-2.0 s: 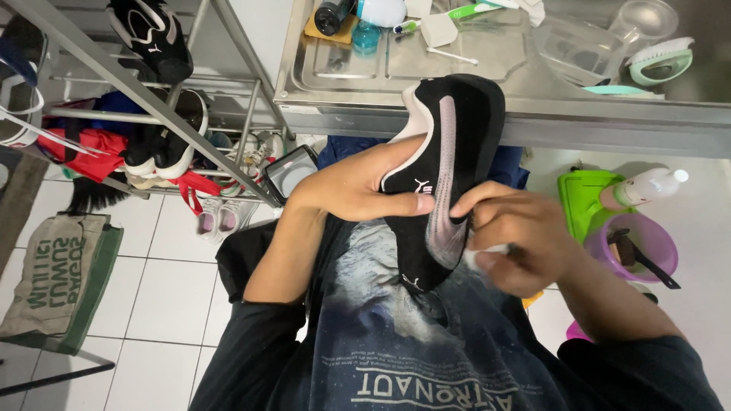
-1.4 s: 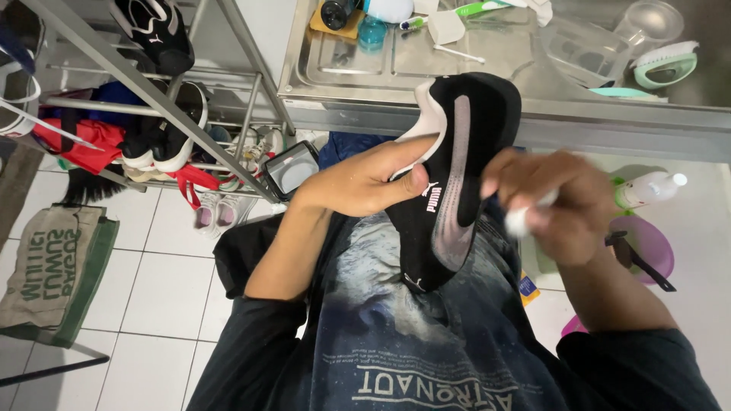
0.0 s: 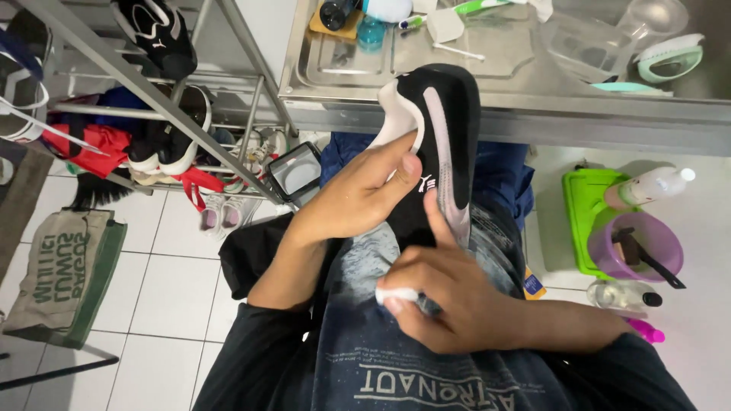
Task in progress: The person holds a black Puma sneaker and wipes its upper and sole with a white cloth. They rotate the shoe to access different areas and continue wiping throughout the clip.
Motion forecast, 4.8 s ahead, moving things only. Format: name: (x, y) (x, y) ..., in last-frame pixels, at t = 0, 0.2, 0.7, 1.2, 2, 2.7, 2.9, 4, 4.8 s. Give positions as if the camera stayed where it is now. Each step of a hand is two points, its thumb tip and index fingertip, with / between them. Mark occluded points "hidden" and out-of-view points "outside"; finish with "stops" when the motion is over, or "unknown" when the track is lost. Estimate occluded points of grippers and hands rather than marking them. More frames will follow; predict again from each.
black Puma sneaker with pink stripe: (436, 160) (437, 161) (438, 160) (428, 169) (439, 159) (437, 169) (432, 168) (418, 173) (416, 181)
small white cloth: (395, 295) (398, 287) (399, 287) (535, 225) (553, 195) (496, 192) (498, 197) (493, 199) (486, 222)
left hand: (417, 159)/(412, 177) (418, 164)/(405, 183) (414, 168)/(419, 182) (408, 168)/(440, 148) (420, 211)/(367, 239) (441, 218)/(412, 253) (452, 220)/(432, 251) (467, 225)/(469, 181) (412, 207)/(405, 204)
right hand: (389, 295)/(381, 292) (390, 291)/(385, 285) (394, 289)/(386, 283) (532, 227)/(548, 213) (539, 189)/(561, 180) (478, 185)/(497, 175) (488, 183)/(492, 180) (481, 189)/(485, 180) (476, 209)/(472, 203)

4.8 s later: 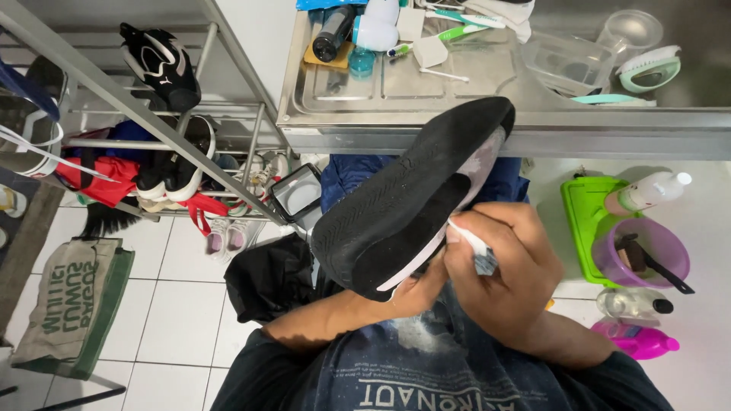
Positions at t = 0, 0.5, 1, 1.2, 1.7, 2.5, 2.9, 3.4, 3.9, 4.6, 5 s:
black Puma sneaker with pink stripe: (411, 200) (413, 202) (427, 203) (449, 219) (448, 227) (441, 238) (436, 236) (440, 226) (407, 203) (420, 214) (417, 213)
small white cloth: (471, 239) (467, 246) (672, 247) (696, 227) (689, 247) (569, 306) (511, 279) (500, 253) (600, 163) (501, 202) (486, 229)
left hand: (408, 225)/(402, 222) (461, 246)/(440, 256) (438, 256)/(400, 288) (437, 268)/(387, 299) (427, 279)/(382, 304) (419, 242)/(415, 243) (421, 252)/(416, 261) (424, 192)/(390, 199) (402, 121)/(417, 151) (409, 152)/(420, 163) (405, 185)/(394, 196)
right hand: (461, 227)/(456, 221) (459, 235)/(453, 230) (683, 256)/(673, 247) (718, 246)/(719, 216) (721, 277)/(688, 224) (540, 326)/(548, 321) (490, 292)/(505, 297) (482, 252)/(491, 269) (598, 174)/(599, 150) (502, 204)/(508, 191) (485, 240)/(492, 218)

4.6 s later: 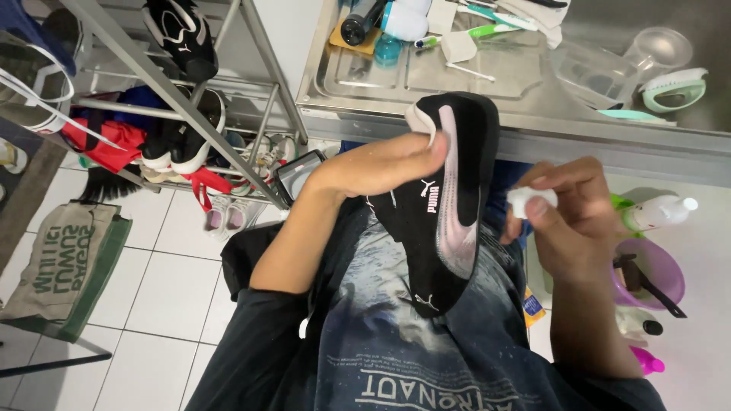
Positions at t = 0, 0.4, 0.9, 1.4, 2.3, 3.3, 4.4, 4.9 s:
small white cloth: (529, 201) (508, 227) (526, 226) (517, 234) (481, 236) (468, 236) (477, 258) (485, 255)
left hand: (444, 139)/(446, 154) (436, 173)/(419, 184) (439, 182)/(448, 193) (435, 181)/(397, 189) (449, 171)/(398, 178) (441, 187)/(428, 205) (435, 185)/(445, 199) (442, 185)/(452, 197)
right hand: (530, 203)/(538, 190) (505, 239)/(516, 217) (524, 237)/(546, 223) (533, 245)/(537, 234) (482, 248)/(488, 233) (463, 240)/(466, 239) (466, 259)/(480, 268) (475, 254)/(485, 263)

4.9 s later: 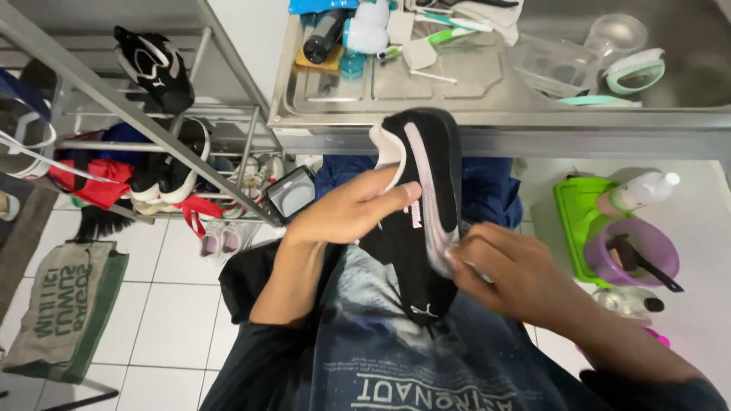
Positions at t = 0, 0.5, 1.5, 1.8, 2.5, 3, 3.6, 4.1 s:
small white cloth: (459, 256) (454, 250) (450, 249) (449, 261) (429, 228) (434, 235) (440, 252) (447, 249)
left hand: (411, 193)/(423, 204) (410, 191)/(421, 204) (409, 195)/(424, 199) (405, 196)/(417, 204) (405, 190)/(418, 198) (412, 191)/(421, 204) (408, 194)/(421, 202) (407, 191)/(408, 207)
right hand: (449, 256)/(461, 264) (442, 254)/(455, 262) (438, 247)/(445, 256) (441, 262)/(457, 272) (422, 241)/(439, 247) (428, 244)/(443, 255) (438, 255)/(462, 265) (438, 259)/(456, 267)

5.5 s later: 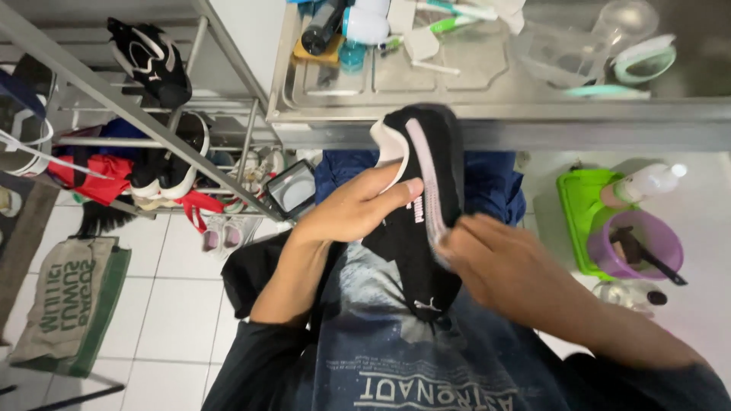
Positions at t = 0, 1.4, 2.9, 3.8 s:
small white cloth: (444, 243) (509, 223) (450, 255) (447, 215)
left hand: (414, 184)/(425, 196) (410, 181)/(403, 199) (420, 185)/(395, 205) (416, 183)/(390, 201)
right hand: (444, 253)/(454, 249) (514, 218)/(496, 212) (461, 252)/(445, 240) (448, 218)/(441, 210)

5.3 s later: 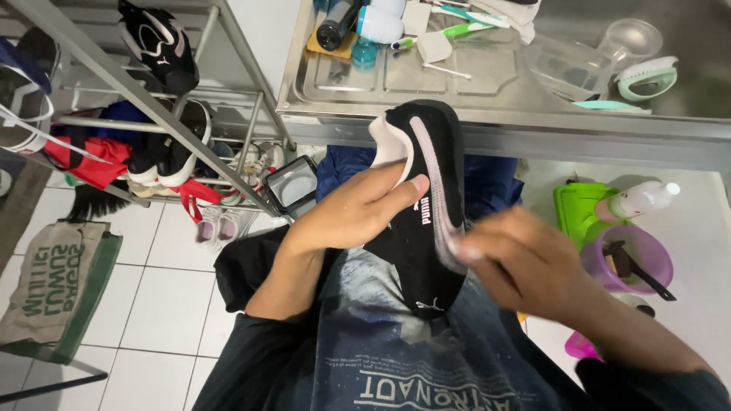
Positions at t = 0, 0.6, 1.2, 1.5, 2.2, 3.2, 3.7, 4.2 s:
small white cloth: (468, 253) (472, 265) (453, 258) (455, 223) (462, 266) (509, 233) (505, 215) (511, 232)
left hand: (422, 179)/(413, 198) (420, 176)/(411, 201) (421, 188)/(415, 211) (419, 178)/(418, 202) (418, 180)/(409, 200) (408, 179)/(425, 186) (408, 184)/(432, 185) (415, 191)/(390, 206)
right hand: (463, 254)/(457, 245) (472, 259)/(459, 253) (464, 258)/(443, 253) (452, 233)/(448, 218) (467, 266)/(458, 260) (507, 242)/(498, 223) (515, 236)/(503, 208) (517, 239)/(514, 235)

